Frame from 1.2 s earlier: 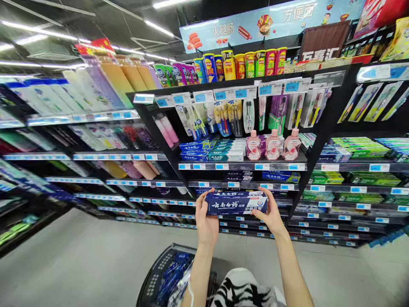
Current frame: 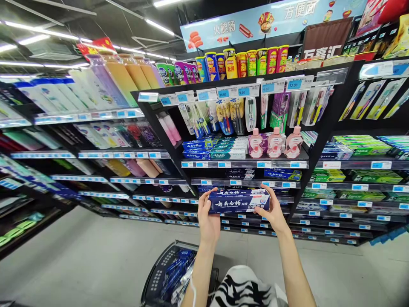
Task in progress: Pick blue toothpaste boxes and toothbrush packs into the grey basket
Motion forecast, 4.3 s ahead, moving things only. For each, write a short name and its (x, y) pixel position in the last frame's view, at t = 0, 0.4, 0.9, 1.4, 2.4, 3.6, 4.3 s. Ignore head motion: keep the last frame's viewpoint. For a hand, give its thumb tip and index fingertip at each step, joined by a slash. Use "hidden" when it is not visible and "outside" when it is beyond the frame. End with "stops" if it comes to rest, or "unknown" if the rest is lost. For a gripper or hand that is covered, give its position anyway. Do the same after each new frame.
dark navy toothpaste box: (238, 201) (239, 200) (240, 199) (240, 199) (242, 205) (234, 213) (232, 189)
left hand: (209, 199)/(211, 192) (210, 198)/(211, 191) (211, 198)/(212, 192) (211, 198)/(213, 191) (210, 199)/(214, 194) (216, 207)/(213, 198) (200, 229)/(206, 218)
right hand: (255, 207)/(261, 185) (256, 206)/(261, 185) (257, 206)/(262, 185) (257, 206)/(262, 185) (256, 212)/(260, 199) (259, 211)/(252, 217) (239, 200)/(241, 188)

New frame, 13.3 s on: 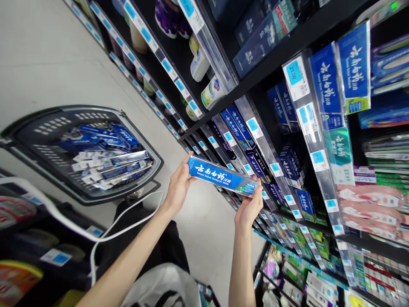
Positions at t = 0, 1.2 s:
right hand: (262, 186)/(259, 178) (244, 198)/(250, 188)

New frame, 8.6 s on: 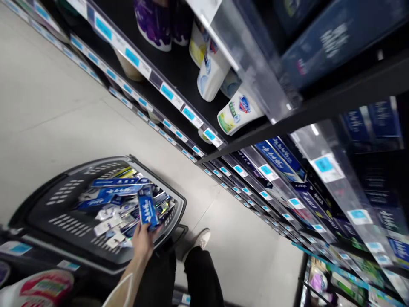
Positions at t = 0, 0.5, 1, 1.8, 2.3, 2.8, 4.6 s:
blue toothpaste box with dark end: (148, 207) (216, 273) outside hidden hidden hidden hidden
left hand: (150, 217)/(146, 211) (205, 297)/(202, 273) unknown

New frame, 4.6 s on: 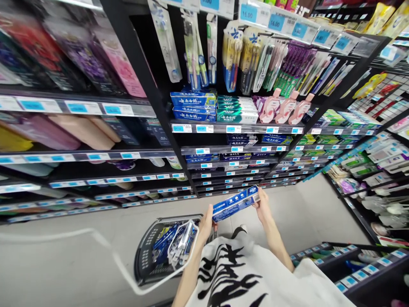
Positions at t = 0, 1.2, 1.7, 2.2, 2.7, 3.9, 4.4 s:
blue toothpaste box with dark end: (235, 204) (238, 198) (239, 198) (239, 201) (237, 203) (235, 205) (241, 216)
left hand: (211, 206)/(217, 217) (212, 206)/(212, 194) (219, 207)/(214, 193) (218, 209)/(213, 196) (217, 212)/(210, 197) (223, 217)/(213, 200) (243, 224)/(239, 211)
right hand: (259, 188)/(256, 195) (264, 194)/(259, 191) (266, 194)/(263, 195) (266, 192)/(261, 201) (261, 192)/(252, 196) (259, 193)/(251, 202) unknown

